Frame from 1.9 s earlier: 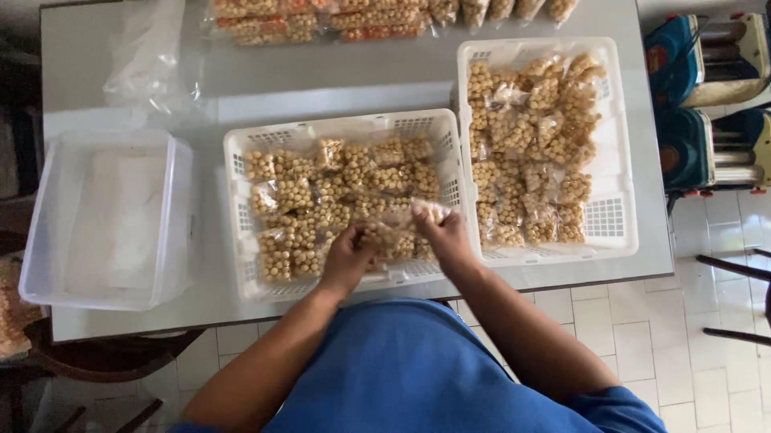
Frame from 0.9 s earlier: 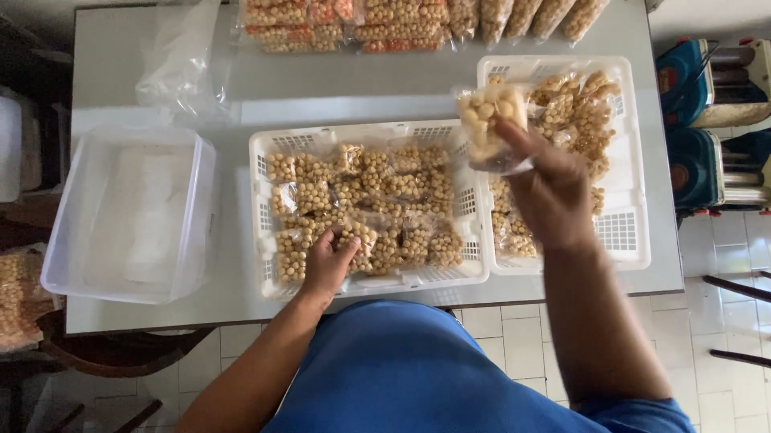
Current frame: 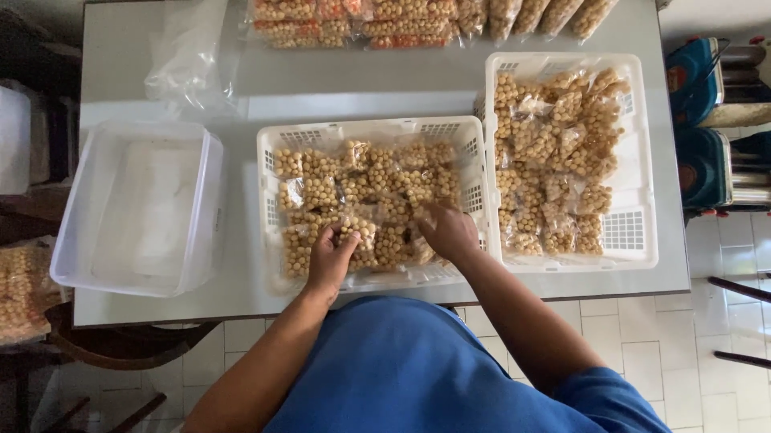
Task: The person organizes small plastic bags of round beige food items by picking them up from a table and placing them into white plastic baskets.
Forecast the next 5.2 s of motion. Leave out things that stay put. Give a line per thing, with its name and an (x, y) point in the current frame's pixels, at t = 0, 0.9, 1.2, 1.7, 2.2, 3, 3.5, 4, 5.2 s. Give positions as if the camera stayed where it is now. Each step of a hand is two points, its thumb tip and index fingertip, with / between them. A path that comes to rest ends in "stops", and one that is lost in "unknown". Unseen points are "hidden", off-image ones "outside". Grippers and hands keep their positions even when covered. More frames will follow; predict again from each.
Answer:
small bag of beige balls: (429, 229) (427, 232) (440, 236) (451, 245) (451, 245) (451, 245) (451, 245) hidden hidden
small bag of beige balls: (358, 231) (396, 239) hidden hidden hidden hidden hidden hidden hidden
small bag of beige balls: hidden hidden hidden hidden hidden (559, 227) (546, 207) (417, 219) (342, 201)
small bag of beige balls: hidden hidden hidden hidden hidden hidden (557, 193) (430, 210) (488, 147)
left hand: (359, 235)/(352, 227) (412, 271)/(415, 263) (414, 252)/(408, 252) (413, 263)/(408, 258) (412, 261)/(407, 256) (412, 260)/(410, 255) (426, 239)/(428, 237) (419, 210)/(433, 200) (340, 205)/(347, 204)
right hand: (413, 223)/(418, 205) (427, 230)/(434, 222) (417, 239)/(426, 239) (540, 214)/(549, 204) (542, 232)/(569, 219) (568, 229)/(570, 230) (574, 207)/(572, 203) (441, 214)/(443, 209) (513, 141)/(504, 133)

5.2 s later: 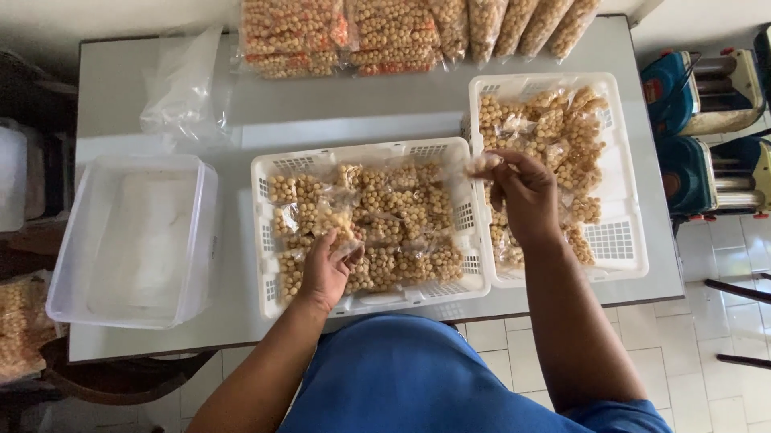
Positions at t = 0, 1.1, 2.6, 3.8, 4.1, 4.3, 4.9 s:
small bag of beige balls: (336, 225) (358, 240) (371, 237) (434, 226) (437, 232) hidden hidden
small bag of beige balls: (475, 168) (377, 218) (415, 233) hidden hidden hidden hidden
left hand: (334, 229)/(341, 228) (365, 234)/(365, 235) (389, 243)/(376, 226) (437, 233)/(431, 211) (437, 251)/(443, 246) (428, 255)/(433, 251) (427, 250)/(443, 232)
right hand: (498, 162)/(489, 155) (383, 227)/(382, 204) (424, 217)/(421, 242) (561, 224)/(555, 216) (569, 237)/(568, 231) (568, 243)/(574, 234) (566, 258)/(583, 249)

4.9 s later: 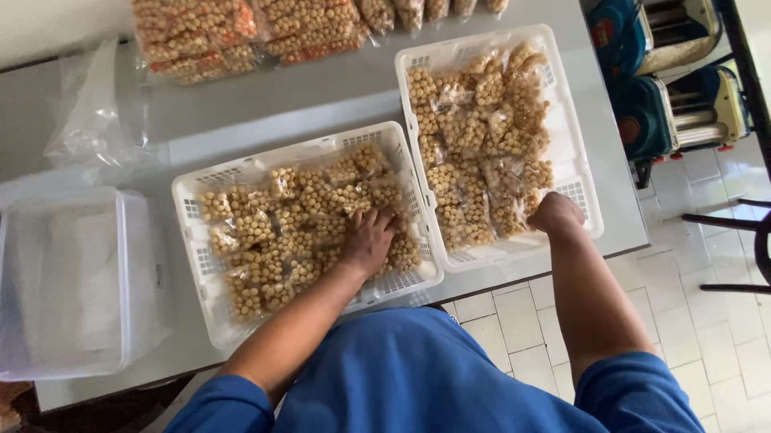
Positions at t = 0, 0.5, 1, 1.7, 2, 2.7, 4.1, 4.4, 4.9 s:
small bag of beige balls: (532, 209) (476, 183) (380, 231) (387, 234) hidden hidden hidden hidden hidden
small bag of beige balls: hidden hidden hidden hidden hidden (527, 183) (404, 205) (312, 252) (255, 262)
small bag of beige balls: hidden hidden hidden hidden hidden hidden (427, 219) (326, 274) (302, 273)
small bag of beige balls: hidden hidden hidden hidden hidden hidden (417, 234) (328, 279) (298, 280)
left hand: (383, 242)/(396, 221) (418, 242)/(420, 235) (393, 231)/(392, 226) (392, 262)/(388, 254) (386, 259)/(386, 253) (373, 270)/(374, 264) (365, 259)/(363, 236) (306, 264)/(308, 274) (235, 274)/(240, 267)
right hand: (528, 226)/(545, 214) (484, 193)/(488, 180) (441, 223)/(433, 208) (539, 196)/(548, 186) (532, 170)/(543, 186) (531, 163)/(531, 171) (423, 231)/(422, 212) (330, 279)/(330, 269) (320, 269)/(324, 268)

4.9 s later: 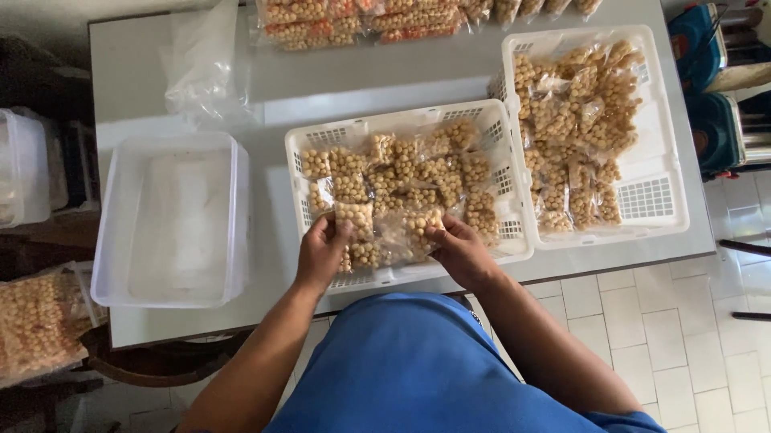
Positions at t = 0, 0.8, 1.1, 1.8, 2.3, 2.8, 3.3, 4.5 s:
small bag of beige balls: (353, 220) (342, 180) (314, 160) stops
small bag of beige balls: (422, 226) (419, 207) (385, 199) (370, 159) (347, 160) stops
small bag of beige balls: (402, 238) (401, 223) (370, 217) (342, 227) (335, 230) (344, 212) (339, 199) (346, 171)
left hand: (350, 223)/(349, 220) (362, 186)/(356, 176) (371, 211)/(374, 202) (331, 224)/(332, 221) (325, 226)/(327, 221) (337, 222)/(341, 205) (346, 211)/(335, 209) (368, 161)/(367, 143)
right hand: (427, 228)/(428, 229) (423, 212)/(425, 213) (383, 214)/(395, 197) (390, 159)/(381, 160) (347, 162)/(350, 147) (348, 180)/(363, 211) (335, 220)/(341, 215) (560, 194)/(577, 178)

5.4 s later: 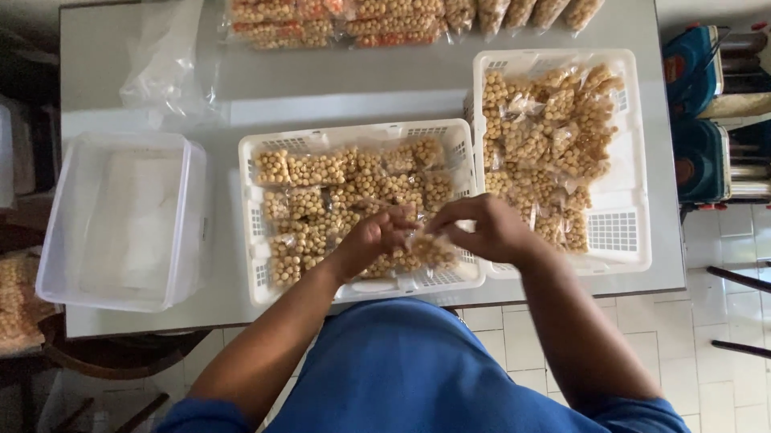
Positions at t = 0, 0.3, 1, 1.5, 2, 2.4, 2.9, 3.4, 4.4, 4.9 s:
small bag of beige balls: (430, 247) (389, 239) (371, 243) (355, 233) (300, 207) (279, 206) stops
small bag of beige balls: hidden hidden hidden hidden hidden hidden hidden (547, 149) (386, 229) (364, 222)
small bag of beige balls: hidden hidden hidden hidden hidden hidden hidden hidden (361, 227) (309, 246)
left hand: (407, 235)/(413, 208) (386, 250)/(383, 235) (372, 244)/(378, 234) (390, 266)/(370, 276) (306, 214)/(289, 200) (280, 214)/(280, 212) (289, 215)/(284, 202) (303, 236)/(302, 228) (390, 231)/(391, 258) (323, 258)/(320, 244)
right hand: (443, 231)/(431, 231) (399, 221)/(379, 201) (373, 227)/(369, 224) (366, 242)/(367, 237) (363, 232)/(360, 219) (490, 179)/(483, 171) (555, 166)/(570, 151) (517, 165)/(537, 135) (381, 230)/(384, 240) (357, 237)/(369, 243)

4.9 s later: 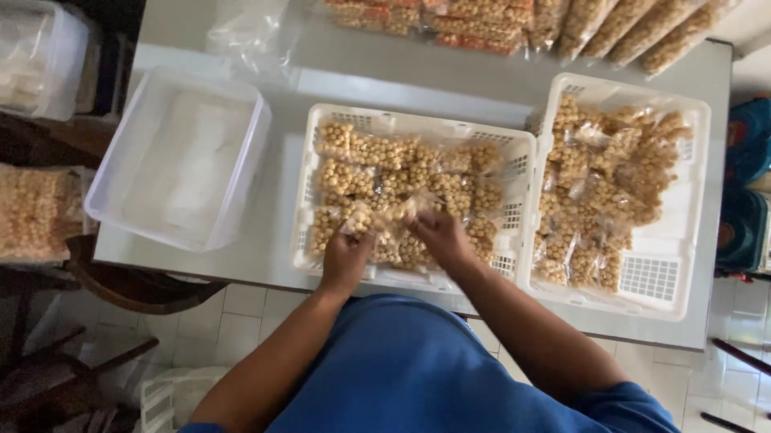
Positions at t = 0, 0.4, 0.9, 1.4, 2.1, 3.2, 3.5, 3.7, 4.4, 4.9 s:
small bag of beige balls: (414, 210) (420, 161) (380, 183) (360, 187) (356, 177) stops
small bag of beige balls: (358, 221) (324, 231) (306, 236) (307, 231) (337, 215) (321, 204) hidden hidden hidden hidden
left hand: (370, 236)/(367, 222) (331, 249)/(325, 234) (315, 247)/(302, 230) (306, 240)/(298, 229) (332, 223)/(322, 211) (332, 217)/(337, 217) (368, 231)/(370, 197) (367, 245)/(372, 210) stops
right hand: (404, 223)/(412, 232) (428, 167)/(416, 150) (370, 185)/(374, 175) (348, 198)/(353, 195) (344, 224)/(346, 230) (407, 256)/(405, 240) (407, 266)/(405, 248) (414, 274)/(410, 258) (549, 199)/(571, 188) (556, 227)/(565, 227)

